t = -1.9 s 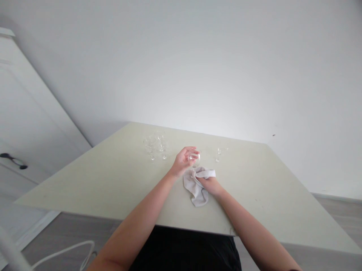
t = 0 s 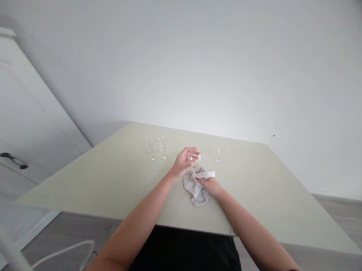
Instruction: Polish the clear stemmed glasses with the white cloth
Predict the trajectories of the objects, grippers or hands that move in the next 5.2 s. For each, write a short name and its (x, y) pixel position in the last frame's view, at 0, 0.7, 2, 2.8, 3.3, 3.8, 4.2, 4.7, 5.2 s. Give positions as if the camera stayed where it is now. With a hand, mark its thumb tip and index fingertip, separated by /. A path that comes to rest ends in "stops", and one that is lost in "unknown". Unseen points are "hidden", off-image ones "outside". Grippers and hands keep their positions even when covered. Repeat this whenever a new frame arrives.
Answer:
white cloth: (196, 185) (196, 186) (196, 186) (196, 186) (196, 186) (198, 186) (199, 184) (204, 176) (200, 180)
clear stemmed glass: (194, 160) (195, 161) (195, 161) (195, 161) (195, 161) (197, 163) (200, 164) (215, 159) (196, 160)
left hand: (197, 161)/(196, 150) (198, 161)/(196, 151) (198, 162)/(197, 151) (198, 162)/(197, 151) (198, 161)/(197, 151) (199, 163)/(200, 152) (201, 165)/(203, 154) (206, 172)/(207, 166) (196, 159)/(197, 153)
right hand: (194, 176)/(193, 178) (194, 177)/(193, 179) (194, 177)/(193, 180) (193, 178)/(192, 180) (193, 178)/(192, 180) (195, 176)/(191, 174) (197, 174)/(194, 173) (206, 165)/(204, 165) (200, 172)/(197, 171)

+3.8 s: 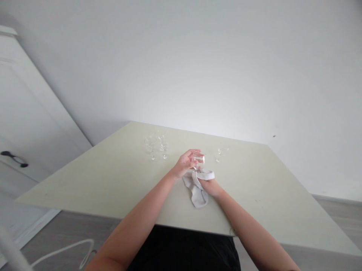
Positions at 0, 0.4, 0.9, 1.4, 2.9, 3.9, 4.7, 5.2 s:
white cloth: (197, 186) (199, 184) (204, 176) (200, 180) (197, 197) (198, 180) (203, 172) (199, 179)
clear stemmed glass: (197, 163) (200, 164) (215, 159) (196, 160) (222, 160) (219, 157) stops
clear stemmed glass: (163, 148) (163, 148) (163, 148) (163, 148) (163, 148) (169, 149) (196, 166) (197, 169)
left hand: (199, 163)/(200, 152) (201, 165)/(203, 154) (206, 172)/(207, 166) (196, 159)/(197, 153) (229, 163)/(220, 152) (177, 149)/(176, 148) (197, 170)/(195, 166) (187, 154)/(183, 167)
right hand: (195, 176)/(191, 174) (197, 174)/(194, 173) (206, 165)/(204, 165) (200, 172)/(197, 171) (191, 187)/(188, 179) (198, 179)/(197, 177) (209, 166)/(207, 164) (200, 171)/(200, 169)

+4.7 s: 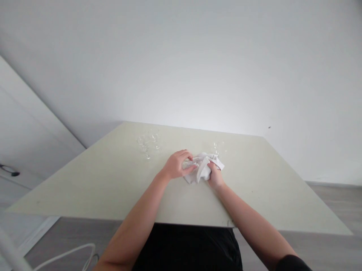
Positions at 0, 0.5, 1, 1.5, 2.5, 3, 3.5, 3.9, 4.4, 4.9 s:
white cloth: (201, 168) (198, 175) (202, 170) (198, 171) (200, 172) (198, 174) (197, 170) (201, 169) (203, 175) (201, 181)
clear stemmed glass: (193, 163) (195, 165) (198, 163) (198, 163) (199, 163) (198, 165) (194, 164) (196, 161) (199, 170) (199, 171)
left hand: (195, 166)/(193, 163) (183, 151)/(180, 164) (187, 148)/(183, 162) (187, 149)/(183, 162) (193, 156)/(189, 164) (191, 157)/(188, 164) (182, 149)/(177, 159) (181, 147)/(175, 157) (191, 154)/(186, 164) (189, 151)/(184, 163)
right hand: (207, 161)/(204, 160) (198, 166)/(198, 165) (197, 172)/(200, 159) (200, 165)/(200, 159) (203, 161)/(201, 161) (201, 162)/(199, 161) (198, 173)/(198, 157) (216, 159)/(202, 160) (199, 170)/(201, 171) (197, 172)/(202, 176)

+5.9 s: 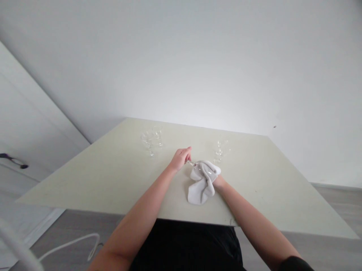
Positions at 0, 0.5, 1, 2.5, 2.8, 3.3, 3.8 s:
white cloth: (203, 181) (205, 165) (211, 164) (202, 174) (207, 182) (203, 176) (199, 171)
clear stemmed glass: (201, 168) (194, 155) (213, 152) (199, 158) (201, 161) (193, 151) (196, 156)
left hand: (191, 148)/(186, 160) (181, 141)/(176, 153) (202, 171)/(200, 170) (203, 161)/(203, 153) (199, 164)/(206, 155) (195, 150)/(193, 142) (200, 160)/(198, 144)
right hand: (199, 171)/(198, 168) (207, 160)/(202, 157) (207, 161)/(202, 163) (195, 171)/(196, 172) (203, 179)/(200, 180) unknown

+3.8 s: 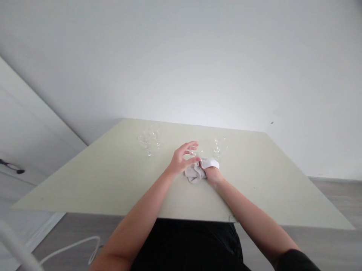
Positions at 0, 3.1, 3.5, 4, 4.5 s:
clear stemmed glass: (195, 154) (226, 160) stops
clear stemmed glass: (146, 145) (196, 163) stops
left hand: (199, 159)/(196, 142) (197, 172)/(205, 159) (189, 156)/(186, 161) (189, 156)/(186, 162) (186, 149)/(186, 158)

